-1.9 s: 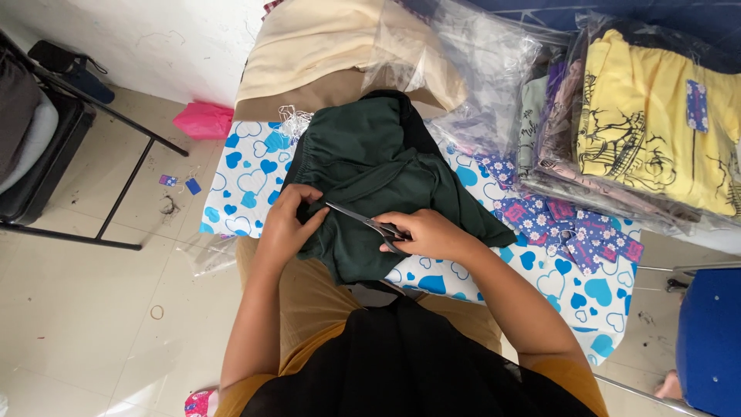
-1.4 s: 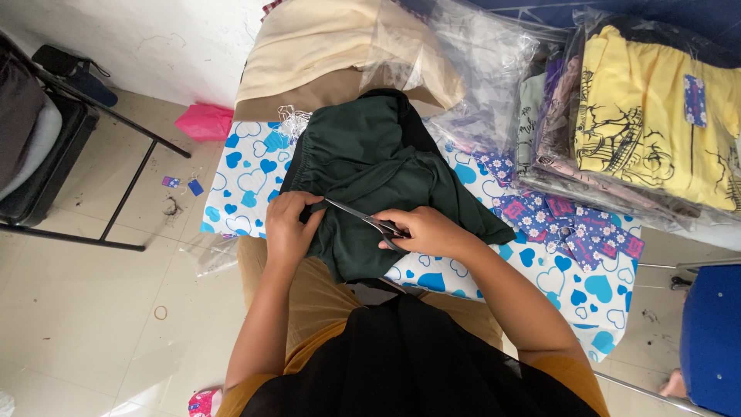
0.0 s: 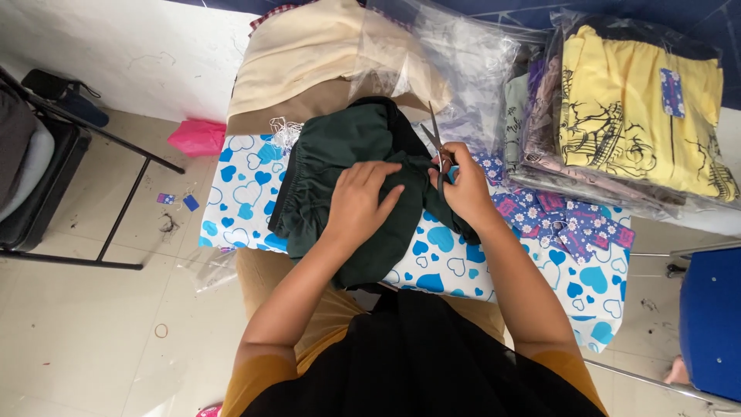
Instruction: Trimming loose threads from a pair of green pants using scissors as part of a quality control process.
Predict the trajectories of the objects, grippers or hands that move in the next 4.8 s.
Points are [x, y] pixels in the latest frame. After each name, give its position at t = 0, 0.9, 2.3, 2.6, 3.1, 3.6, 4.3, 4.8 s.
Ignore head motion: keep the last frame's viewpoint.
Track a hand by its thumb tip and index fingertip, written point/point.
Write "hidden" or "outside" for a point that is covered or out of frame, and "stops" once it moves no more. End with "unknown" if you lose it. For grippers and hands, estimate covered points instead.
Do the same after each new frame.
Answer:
dark green pants: [359, 185] [360, 184] [392, 208] [391, 207] [412, 178] [444, 241] [405, 213] [404, 209]
black-handled scissors: [440, 151] [441, 158] [469, 168] [463, 197] [601, 188] [727, 203] [443, 232] [444, 217]
left hand: [398, 187]/[399, 167] [403, 172]/[405, 168] [402, 167]/[399, 158] [376, 179]/[370, 170] [326, 189]/[343, 171] [271, 212]/[307, 178] [397, 323]/[400, 329] [386, 284]/[390, 306]
right hand: [430, 170]/[438, 151] [435, 172]/[439, 153] [453, 179]/[467, 160] [451, 215]/[467, 194] [581, 197]/[612, 174] [687, 200]/[725, 176] [439, 265]/[447, 231] [431, 239]/[442, 213]

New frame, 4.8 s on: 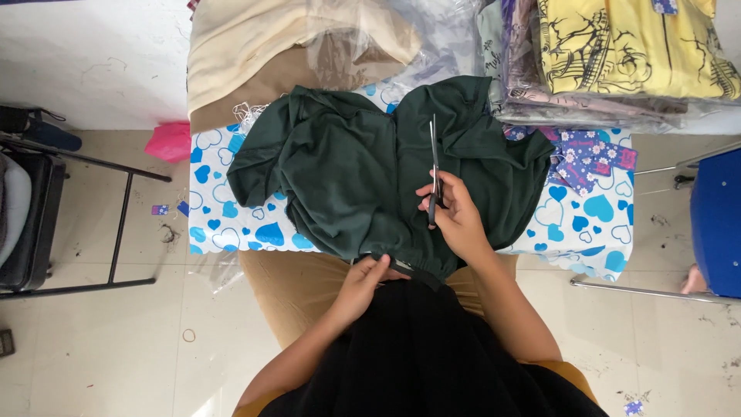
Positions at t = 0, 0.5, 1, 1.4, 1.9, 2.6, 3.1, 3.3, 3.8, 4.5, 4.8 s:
black-handled scissors: [435, 176] [446, 189] [423, 224] [412, 228] [424, 224] [420, 222] [417, 227] [414, 231] [416, 263] [405, 260] [404, 258]
left hand: [388, 256]/[396, 276] [323, 210]/[352, 194] [367, 228]/[371, 196] [368, 242]/[365, 214] [376, 235]/[374, 202] [372, 234]/[369, 201] [370, 235]/[367, 206] [372, 235]/[370, 206] [359, 231]/[381, 214] [357, 231]/[394, 227] [356, 228]/[393, 229]
right hand: [426, 202]/[432, 173] [434, 206]/[448, 177] [434, 245]/[425, 214] [429, 247]/[417, 219] [432, 244]/[431, 211] [436, 242]/[424, 213] [440, 237]/[418, 213] [437, 241]/[418, 220] [443, 294]/[398, 275] [434, 292]/[396, 282] [431, 288]/[396, 277]

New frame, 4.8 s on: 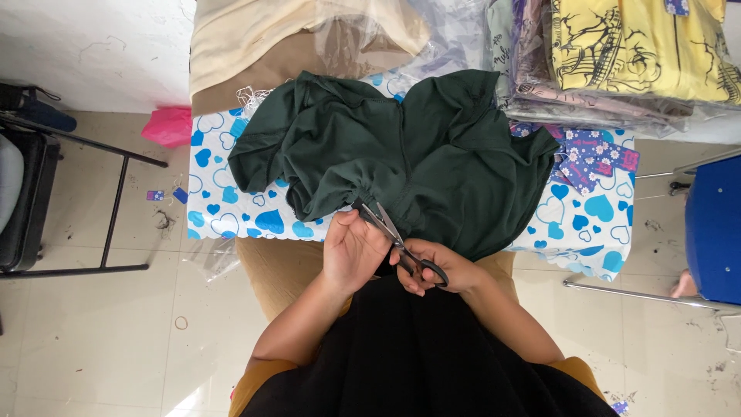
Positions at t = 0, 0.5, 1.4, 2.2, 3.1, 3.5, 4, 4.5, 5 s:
dark green pants: [396, 158] [396, 158] [396, 159] [395, 163] [385, 162] [383, 165] [385, 168] [379, 157] [368, 155]
black-handled scissors: [399, 243] [401, 243] [401, 244] [410, 223] [410, 207] [426, 172] [499, 137] [679, 140] [516, 182]
left hand: [352, 211]/[389, 212] [354, 208]/[390, 216] [350, 213]/[392, 196] [352, 213]/[363, 182] [358, 241]/[357, 212] [348, 236]/[354, 216] [325, 209]/[305, 174] [161, 163]/[185, 129] [289, 208]/[250, 169]
right hand: [425, 273]/[390, 262] [425, 273]/[401, 262] [419, 273]/[405, 254] [420, 240]/[413, 208] [418, 234]/[414, 203] [432, 198]/[434, 168] [510, 165]/[517, 136] [631, 137]/[661, 140] [498, 173]/[514, 163]

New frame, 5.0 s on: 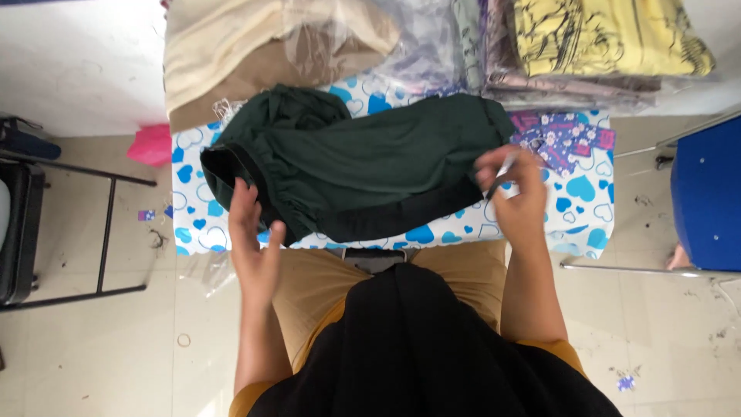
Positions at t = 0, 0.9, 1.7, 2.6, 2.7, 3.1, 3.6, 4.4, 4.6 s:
black-handled scissors: [500, 176] [423, 199] [356, 227] [360, 228] [363, 228] [369, 226] [371, 227] [376, 225] [376, 225]
left hand: [280, 222]/[237, 187] [320, 229]/[319, 214] stops
right hand: [482, 169]/[497, 158] [443, 229]/[433, 195] [376, 257]/[357, 228] [380, 258]/[362, 231] [383, 261]/[367, 230] [391, 255]/[373, 231] [391, 257]/[373, 230] [397, 255]/[381, 230] [397, 256]/[380, 229]

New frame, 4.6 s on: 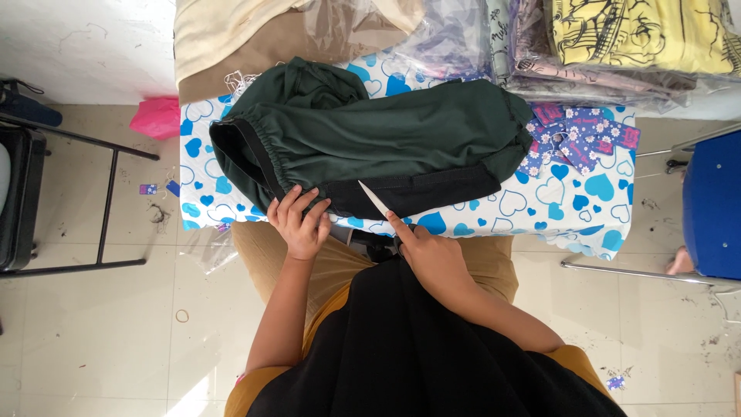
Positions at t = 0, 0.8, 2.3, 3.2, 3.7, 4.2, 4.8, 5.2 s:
black-handled scissors: [388, 212] [391, 207] [405, 207] [414, 206] [419, 208] [426, 207] [433, 205] [442, 204]
right hand: [407, 245]/[392, 217] [413, 239]/[396, 207] [422, 241]/[410, 207] [425, 240]/[419, 207] [439, 240]/[425, 207] [445, 240]/[434, 207] [454, 241]/[441, 207] [463, 241]/[450, 207]

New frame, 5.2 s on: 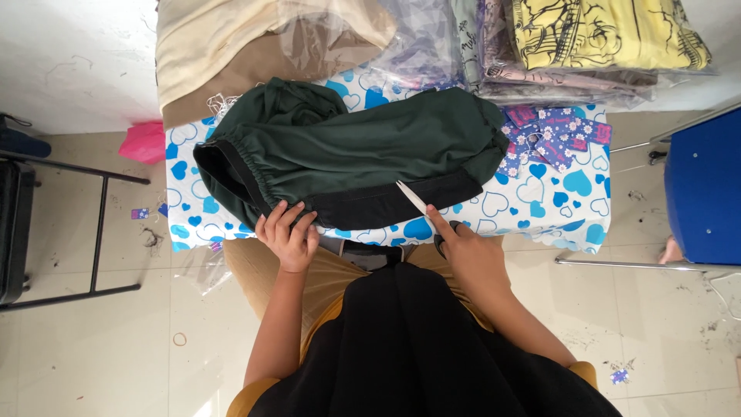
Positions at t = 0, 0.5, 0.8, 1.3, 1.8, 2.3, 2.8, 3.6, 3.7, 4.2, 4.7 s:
black-handled scissors: [425, 210] [440, 206] [433, 210] [458, 202] [476, 202] [474, 200] [485, 196] [469, 203] [466, 205] [454, 209] [414, 214]
right hand: [448, 245]/[434, 212] [459, 239]/[445, 205] [452, 242]/[439, 212] [469, 237]/[463, 203] [490, 240]/[485, 201] [484, 236]/[480, 201] [495, 234]/[490, 198] [481, 243]/[476, 205] [480, 242]/[473, 206] [472, 246]/[461, 210] [436, 245]/[418, 210]

